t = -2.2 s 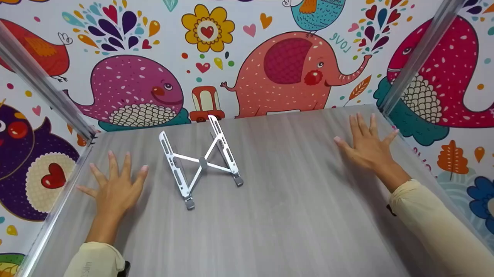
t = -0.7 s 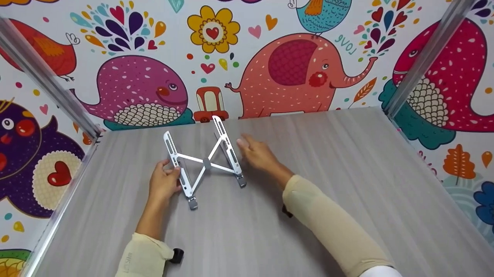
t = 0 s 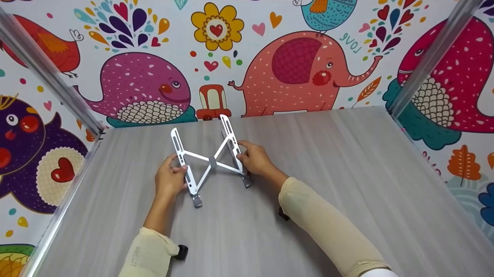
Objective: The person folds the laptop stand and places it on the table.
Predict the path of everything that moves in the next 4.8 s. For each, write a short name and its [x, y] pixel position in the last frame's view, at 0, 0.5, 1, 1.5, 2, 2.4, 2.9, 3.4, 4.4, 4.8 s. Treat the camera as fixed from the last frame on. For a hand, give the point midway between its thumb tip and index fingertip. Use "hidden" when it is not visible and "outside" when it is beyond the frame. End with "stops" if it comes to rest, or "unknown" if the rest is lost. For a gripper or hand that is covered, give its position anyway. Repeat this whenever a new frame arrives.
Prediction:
silver folding laptop stand: [212, 162] [230, 163] [253, 166] [266, 167] [267, 167] [267, 166] [267, 166] [267, 166] [268, 160] [265, 160]
left hand: [182, 163] [200, 160] [224, 160] [237, 160] [237, 159] [237, 159] [237, 160] [238, 159] [249, 159] [250, 159]
right hand: [236, 152] [254, 154] [278, 158] [291, 160] [291, 161] [291, 160] [290, 161] [289, 161] [281, 162] [274, 164]

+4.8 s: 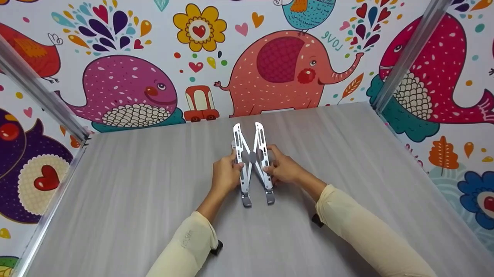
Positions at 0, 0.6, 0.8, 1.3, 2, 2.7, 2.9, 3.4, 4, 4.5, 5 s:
silver folding laptop stand: [253, 158] [245, 161] [244, 161] [243, 161] [244, 159] [248, 159] [249, 159] [256, 162] [258, 164] stops
left hand: [238, 158] [239, 159] [239, 159] [241, 169] [249, 191] [247, 189] [246, 189] [243, 189] [239, 189] [237, 188] [232, 193]
right hand: [262, 162] [247, 165] [246, 164] [246, 152] [236, 132] [245, 132] [249, 133] [262, 138] [272, 144] [275, 148] [284, 135]

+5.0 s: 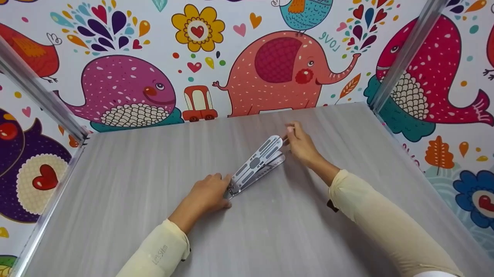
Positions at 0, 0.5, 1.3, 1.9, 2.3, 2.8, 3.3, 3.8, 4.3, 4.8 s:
left hand: [230, 192] [227, 189] [221, 182] [221, 172] [222, 165] [228, 170] [239, 170] [240, 169] [241, 160] [244, 156]
right hand: [282, 135] [276, 161] [276, 165] [280, 173] [281, 176] [283, 173] [283, 173] [284, 178] [282, 187] [277, 194]

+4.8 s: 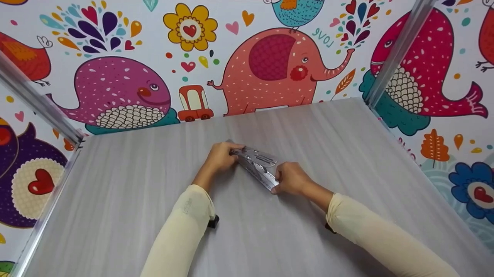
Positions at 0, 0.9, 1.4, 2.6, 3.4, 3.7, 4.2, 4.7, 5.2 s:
left hand: [240, 155] [243, 151] [241, 152] [239, 174] [238, 158] [239, 154] [240, 159] [243, 170] [251, 195]
right hand: [275, 191] [253, 200] [252, 201] [254, 171] [251, 159] [249, 152] [248, 158] [250, 169] [253, 192]

